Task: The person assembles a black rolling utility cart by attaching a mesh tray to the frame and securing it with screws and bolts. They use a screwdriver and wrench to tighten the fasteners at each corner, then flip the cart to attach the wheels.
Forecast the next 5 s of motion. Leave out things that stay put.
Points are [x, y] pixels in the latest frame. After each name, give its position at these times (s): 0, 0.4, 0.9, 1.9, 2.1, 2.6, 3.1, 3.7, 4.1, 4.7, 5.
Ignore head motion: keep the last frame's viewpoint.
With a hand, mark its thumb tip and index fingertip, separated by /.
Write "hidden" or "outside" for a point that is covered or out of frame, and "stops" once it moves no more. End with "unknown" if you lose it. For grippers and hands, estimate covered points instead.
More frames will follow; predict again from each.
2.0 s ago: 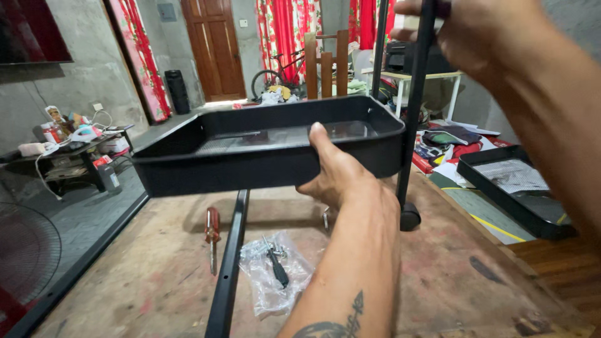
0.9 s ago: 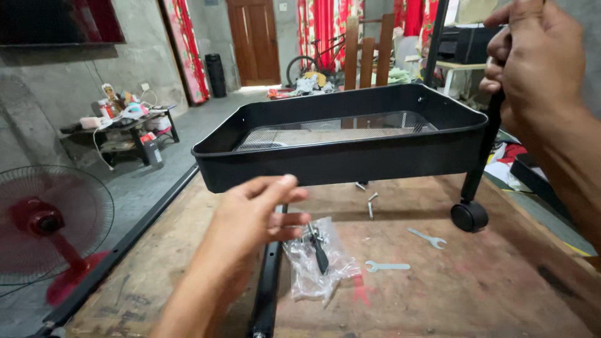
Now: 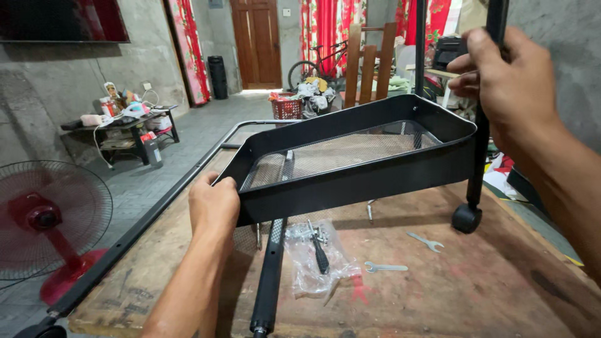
black mesh tray: [346, 158] [348, 158] [338, 157] [354, 135] [355, 133] [353, 138] [353, 143] [360, 145] [370, 131] [368, 143] [378, 150]
black cart side frame with wheels: [462, 75] [485, 89] stops
red-handled screwdriver: [258, 235] [258, 235] [258, 235] [257, 207] [264, 202] [308, 196] stops
left hand: [228, 183]/[216, 175] [212, 179]/[218, 185] [197, 196]/[199, 200] [266, 220]/[240, 234] [272, 208]/[253, 224] [313, 191]/[301, 203] [332, 212]/[311, 207] [254, 197]/[263, 198] [222, 158]/[245, 160] [262, 179]/[262, 172] [308, 208]/[281, 196]
right hand: [476, 39]/[467, 41] [507, 103]/[500, 87] [344, 152]/[340, 140] [337, 161]/[342, 135] [338, 156]/[342, 131] [336, 161]/[339, 136] [335, 167]/[339, 145] [351, 167]/[355, 142] [412, 156]/[412, 137] [452, 157]/[440, 147] [491, 156]/[474, 149]

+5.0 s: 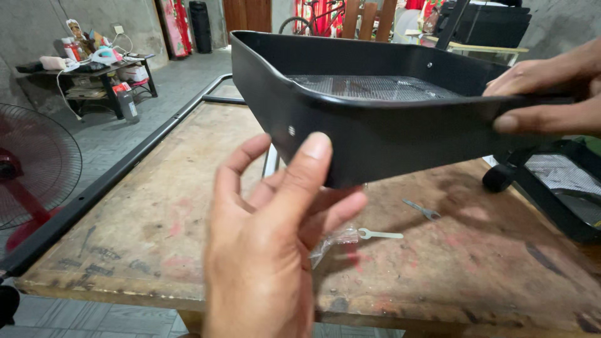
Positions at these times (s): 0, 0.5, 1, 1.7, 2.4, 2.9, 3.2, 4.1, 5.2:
black mesh tray: [385, 101] [381, 106] [373, 110] [369, 92] [376, 93] [372, 90] [373, 89] [373, 98] [376, 97]
black cart side frame with wheels: [205, 152] [205, 152] [205, 152] [205, 153] [179, 138] [159, 123] [135, 115] [164, 34] [193, 44]
left hand: [310, 150]/[274, 145] [319, 155]/[315, 136] [230, 145]/[245, 158] [151, 146]/[122, 159] [106, 125]/[113, 141] [76, 92]/[89, 109] [36, 86]/[47, 95] outside [207, 77]/[214, 51]
right hand: [497, 121]/[480, 113] [515, 116]/[492, 114] [394, 139]/[395, 114] [362, 115]/[366, 97] [369, 113]/[375, 96] [373, 110]/[374, 89] [374, 107]/[377, 87] [374, 119]/[375, 100] [376, 116]/[377, 97]

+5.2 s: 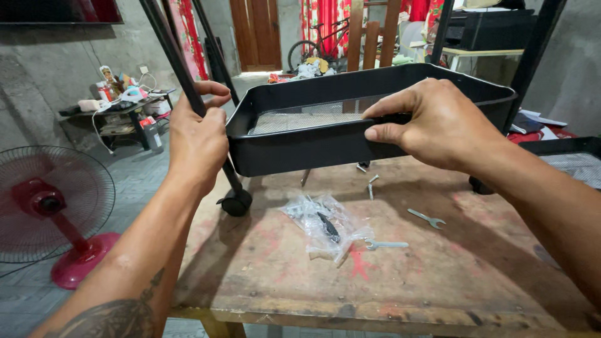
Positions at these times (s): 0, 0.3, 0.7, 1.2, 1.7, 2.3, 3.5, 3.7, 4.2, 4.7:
black mesh tray: [368, 117] [364, 121] [354, 128] [352, 134] [352, 134] [352, 134] [358, 126] [358, 126] [368, 125] [362, 128]
black cart side frame with wheels: [202, 89] [204, 86] [200, 86] [203, 89] [213, 96] [192, 102] [191, 108] [195, 109] [184, 114] [198, 113]
left hand: [215, 115]/[221, 92] [214, 112]/[223, 92] [211, 104]/[221, 97] [211, 118]/[222, 113] [220, 133]/[233, 143] [198, 126]/[219, 150] [212, 164]/[214, 132] [212, 166]/[215, 133] [205, 159]/[207, 130] [212, 167]/[221, 130]
right hand: [368, 135]/[369, 118] [364, 145]/[362, 125] [346, 155]/[343, 138] [402, 103]/[390, 95] [408, 202]/[403, 196] [393, 185]/[381, 177] [265, 162]/[258, 166] [253, 171]/[249, 177] [247, 173]/[245, 175] [236, 169]/[244, 172]

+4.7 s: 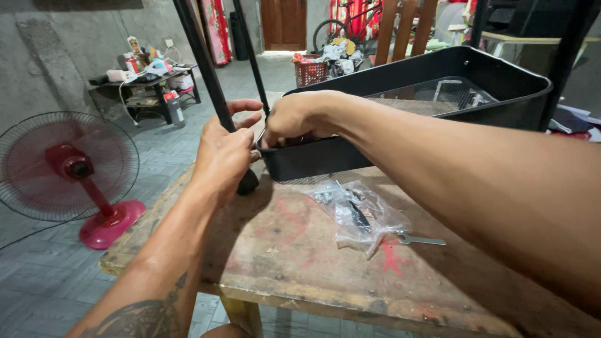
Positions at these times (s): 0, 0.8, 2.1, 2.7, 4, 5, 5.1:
black mesh tray: [404, 113] [406, 113] [424, 93] [424, 89] stops
black cart side frame with wheels: [237, 84] [237, 84] [227, 75] [230, 65] [237, 63] [251, 68] [249, 66]
left hand: [247, 142]/[257, 105] [255, 137]/[259, 110] [210, 93]/[234, 101] [223, 97]/[244, 112] [231, 102]/[246, 96] [241, 100]/[259, 102] [239, 94]/[258, 106]
right hand: [269, 147]/[277, 150] [273, 169]/[280, 157] [264, 115]/[273, 98] [259, 108]/[269, 91] [253, 109]/[262, 82] [257, 115]/[263, 99] [259, 106]/[267, 92]

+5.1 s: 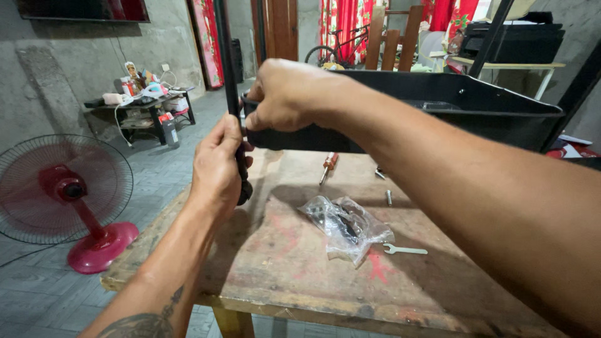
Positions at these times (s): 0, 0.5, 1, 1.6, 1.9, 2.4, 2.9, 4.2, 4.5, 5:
black mesh tray: [402, 111] [404, 112] [403, 113] [406, 116] [407, 116] [408, 115] [404, 112] [407, 124] stops
black cart side frame with wheels: [242, 92] [249, 87] [249, 89] [253, 93] [254, 93] [256, 94] [256, 90] [261, 112] stops
left hand: [233, 117]/[251, 128] [240, 125]/[253, 121] [242, 127]/[259, 130] [250, 129]/[267, 130] [250, 130]/[258, 121] [253, 132]/[260, 120] [255, 139]/[263, 127] [340, 237]/[337, 233] [339, 232]/[330, 226] [331, 224]/[325, 220]
right hand: [251, 129]/[258, 115] [254, 136]/[259, 122] [257, 136]/[259, 124] [268, 141]/[266, 127] [269, 138]/[265, 121] [265, 131]/[268, 114] [263, 123]/[276, 117] [406, 222]/[384, 206] [360, 210]/[367, 204] [358, 214]/[346, 205]

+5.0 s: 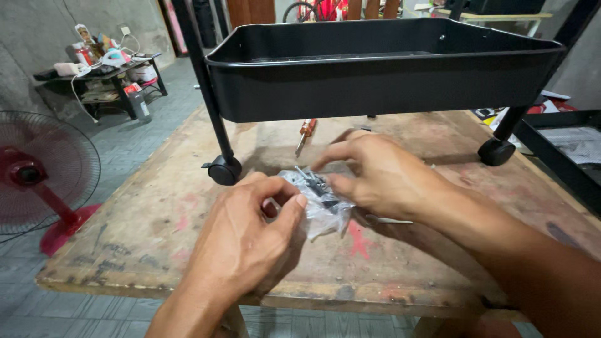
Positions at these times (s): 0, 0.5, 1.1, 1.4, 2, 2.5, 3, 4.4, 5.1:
black mesh tray: [383, 69] [383, 69] [383, 69] [383, 69] [383, 69] [383, 69] [386, 60] [393, 62] [398, 62]
clear plastic bag of hardware: [319, 201] [309, 199] [302, 203] [300, 199] [297, 203] stops
small silver nut: hidden hidden hidden hidden [257, 156] [171, 96] [156, 88] [197, 86] [201, 85]
left hand: [301, 199]/[296, 194] [292, 199]/[271, 189] [289, 212]/[292, 190] [287, 208]/[289, 187] [257, 157]/[259, 161] [171, 102]/[182, 104] [155, 95]/[162, 80] [194, 91]/[188, 73] [185, 76]/[187, 64]
right hand: [334, 185]/[321, 175] [320, 189]/[325, 181] [311, 184]/[303, 173] [309, 185]/[306, 175] [288, 173]/[297, 165] [230, 56]/[228, 49] [223, 47]/[241, 54] [219, 83]/[232, 86] [223, 82]/[236, 82]

